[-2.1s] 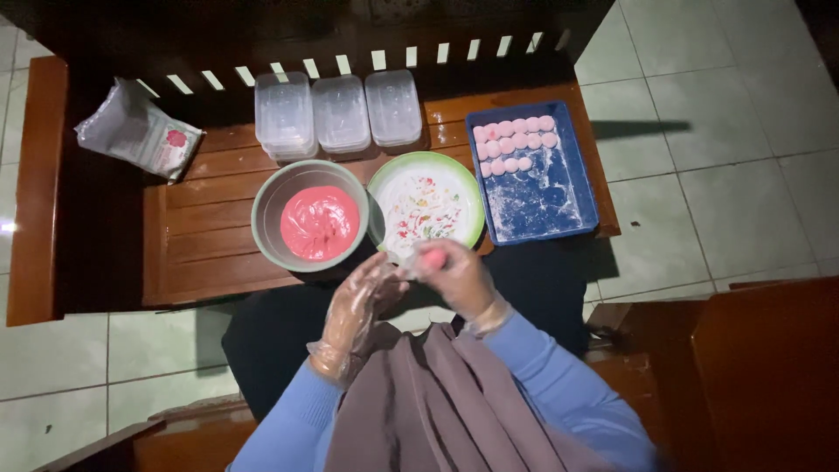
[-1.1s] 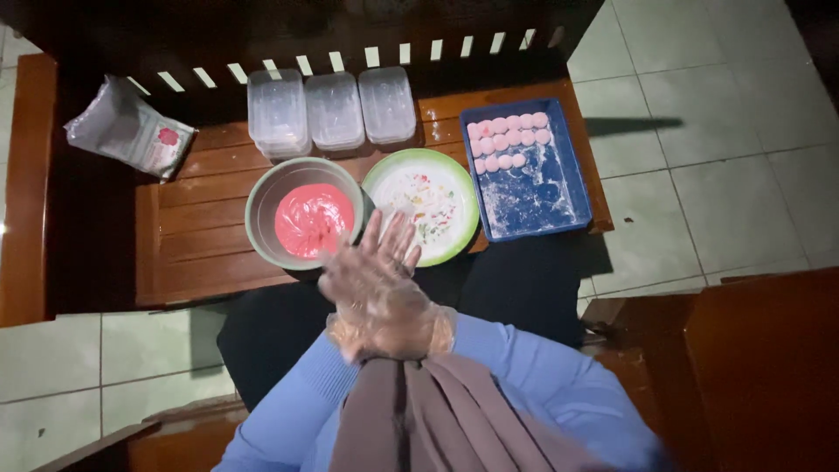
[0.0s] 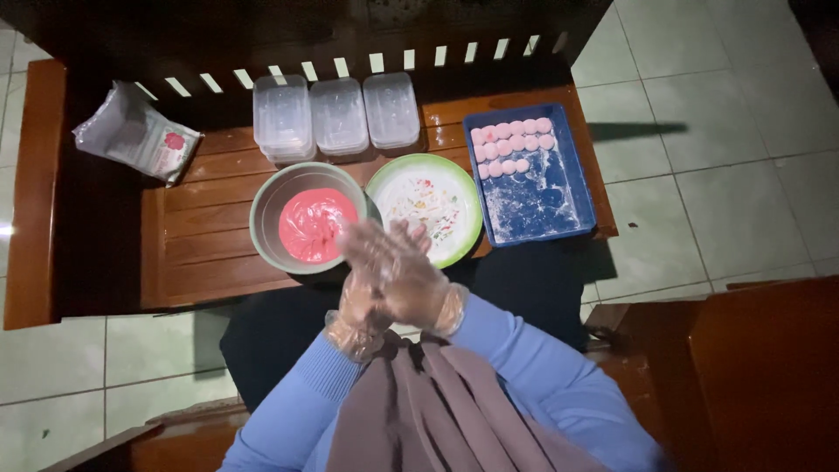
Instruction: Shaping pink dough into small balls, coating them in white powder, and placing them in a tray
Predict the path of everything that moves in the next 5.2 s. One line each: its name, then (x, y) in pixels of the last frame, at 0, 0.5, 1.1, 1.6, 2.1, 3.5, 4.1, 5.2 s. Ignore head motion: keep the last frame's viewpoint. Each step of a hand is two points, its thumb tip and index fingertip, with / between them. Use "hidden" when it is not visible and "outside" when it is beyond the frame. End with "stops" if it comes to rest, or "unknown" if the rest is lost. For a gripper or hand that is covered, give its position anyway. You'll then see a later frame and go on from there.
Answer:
small pink dough ball: hidden hidden (373, 267) (354, 280) (377, 268) hidden (418, 215) hidden
left hand: (359, 324)/(336, 249) (307, 231)/(349, 198) (313, 286)/(351, 216) (295, 235)/(345, 199) (348, 249)/(389, 219) (317, 252)/(333, 242) (245, 274)/(255, 247) (261, 265)/(268, 242)
right hand: (351, 321)/(337, 248) (366, 391)/(332, 299) (365, 326)/(357, 236) (369, 383)/(343, 296) (371, 329)/(362, 239) (417, 250)/(415, 237) (442, 211)/(440, 201) (438, 250)/(449, 244)

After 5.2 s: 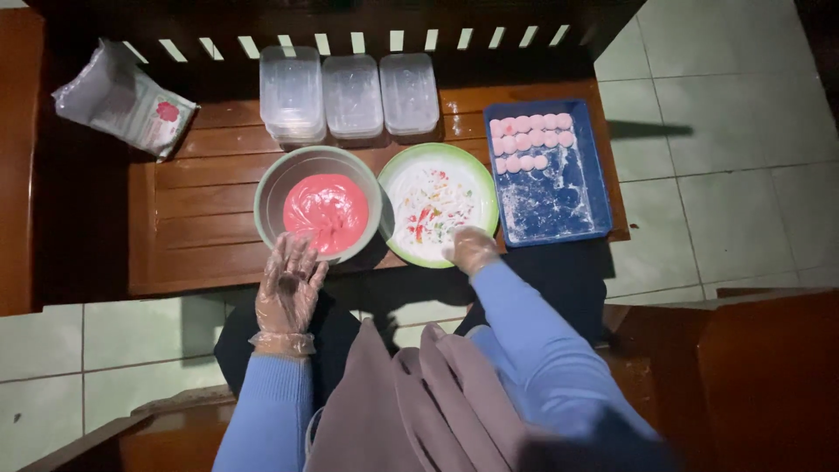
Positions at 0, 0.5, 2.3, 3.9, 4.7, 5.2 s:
small pink dough ball: hidden hidden hidden (566, 165) (577, 144) (555, 149)
left hand: (276, 262)/(283, 236) (277, 262)/(284, 237) (285, 260)/(289, 235) (272, 298)/(288, 263) (286, 263)/(304, 233) (287, 270)/(302, 237)
right hand: (448, 244)/(458, 238) (442, 241)/(439, 245) (456, 219)/(455, 211) (553, 170)/(557, 162) (584, 154)/(573, 134) (577, 134)/(577, 125)

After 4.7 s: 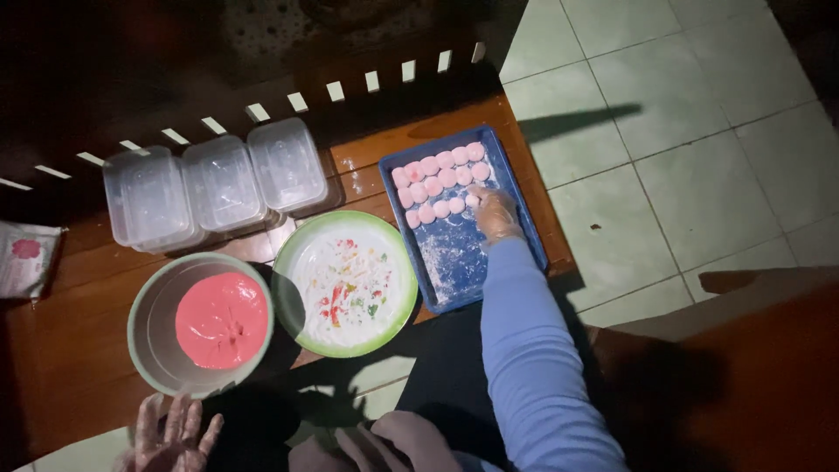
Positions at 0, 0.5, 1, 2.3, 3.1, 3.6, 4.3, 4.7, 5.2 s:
left hand: (126, 450)/(151, 399) outside/(126, 426) (148, 408)/(152, 379) (152, 384)/(139, 372) (144, 385)/(136, 375) (154, 377)/(143, 364) (147, 385)/(139, 372) (140, 388)/(132, 373) (190, 357)/(198, 344)
right hand: (482, 212)/(467, 188) (449, 212)/(450, 197) (305, 347)/(308, 329) (206, 360)/(208, 353) (195, 368)/(200, 366) (182, 361)/(184, 348) (199, 372)/(204, 359) (199, 360)/(205, 351) (181, 355)/(178, 338)

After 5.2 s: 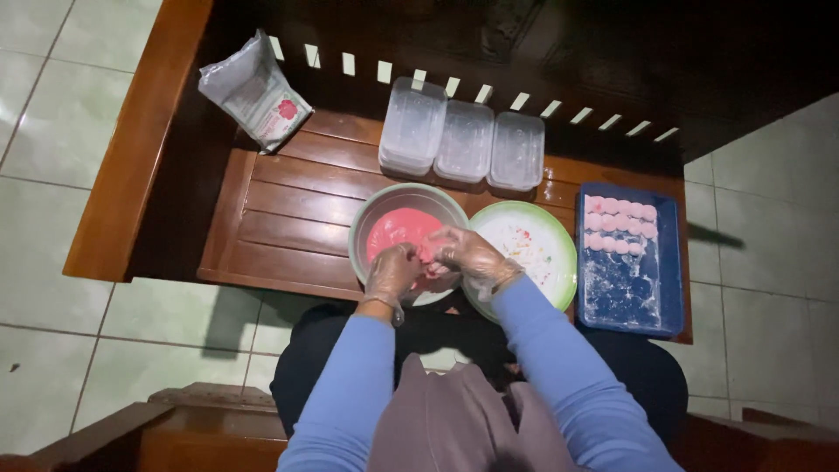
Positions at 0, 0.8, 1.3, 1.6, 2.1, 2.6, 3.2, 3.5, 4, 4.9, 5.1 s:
piece of pink dough: (426, 256) (419, 253) (431, 246) (482, 227) (525, 313) (600, 362) (612, 391) (612, 402) (608, 403) (598, 377) (554, 353)
left hand: (417, 261)/(419, 254) (419, 266)/(415, 256) (417, 263)/(417, 261) (417, 253)/(411, 231) (522, 318)/(513, 303) (598, 378)/(598, 359) (601, 382)/(586, 361) (608, 417)/(597, 379) (600, 412)/(580, 391) (591, 398)/(585, 370) (561, 371)/(551, 348)
right hand: (436, 254)/(428, 241) (421, 249)/(421, 239) (419, 254)/(422, 246) (466, 236)/(470, 217) (526, 321)/(529, 300) (589, 380)/(591, 347) (630, 422)/(629, 378) (619, 441)/(633, 389) (635, 423)/(634, 405) (597, 391)/(616, 384) (638, 403)/(629, 380)

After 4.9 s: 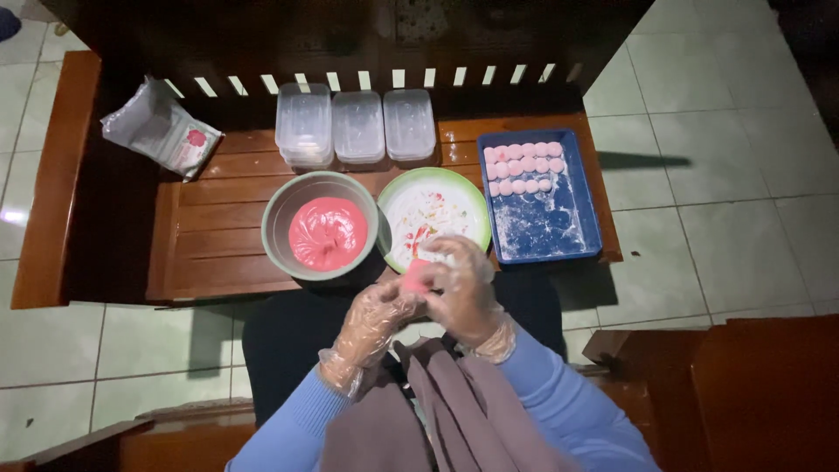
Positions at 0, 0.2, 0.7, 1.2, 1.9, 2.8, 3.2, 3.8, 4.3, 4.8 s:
piece of pink dough: (417, 277) (395, 270) (418, 275) (426, 274) (396, 271) (416, 288) (410, 288) (419, 293) (428, 286) (410, 289)
left hand: (419, 296)/(420, 277) (400, 283)/(396, 268) (424, 295)/(416, 281) (408, 287)/(403, 289) (408, 282)/(405, 271) (414, 296)/(404, 283) (417, 294)/(410, 274) (433, 296)/(418, 272) (394, 289)/(392, 279) (425, 299)/(415, 273)
right hand: (402, 283)/(424, 276) (415, 280)/(411, 264) (422, 269)/(422, 261) (467, 240)/(458, 250) (407, 295)/(409, 263) (414, 302)/(415, 272) (415, 302)/(412, 293) (412, 302)/(419, 274) (453, 275)/(452, 258) (407, 304)/(415, 293)

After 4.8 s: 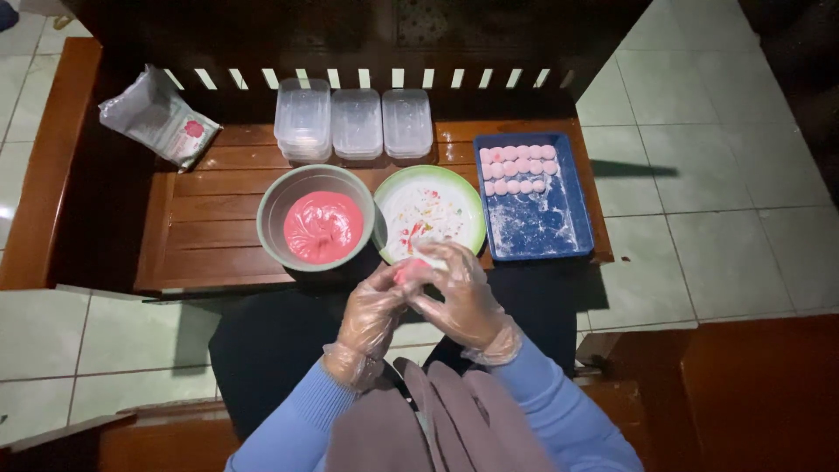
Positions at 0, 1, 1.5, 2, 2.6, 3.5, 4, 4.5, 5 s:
piece of pink dough: (408, 273) (418, 261) (407, 246) (406, 245) (416, 240) (411, 224) (393, 229) (412, 245) (418, 242)
left hand: (422, 284)/(412, 259) (422, 271)/(413, 248) (412, 263)/(397, 236) (411, 253)/(404, 242) (395, 237)/(391, 235) (360, 234)/(361, 229) (404, 238)/(394, 222) (424, 258)/(414, 243) (390, 250)/(386, 243)
right hand: (405, 285)/(413, 274) (404, 272)/(413, 242) (400, 259)/(405, 228) (401, 250)/(403, 234) (430, 232)/(432, 218) (462, 205)/(478, 195) (412, 241)/(414, 216) (404, 250)/(408, 227) (446, 231)/(439, 219)

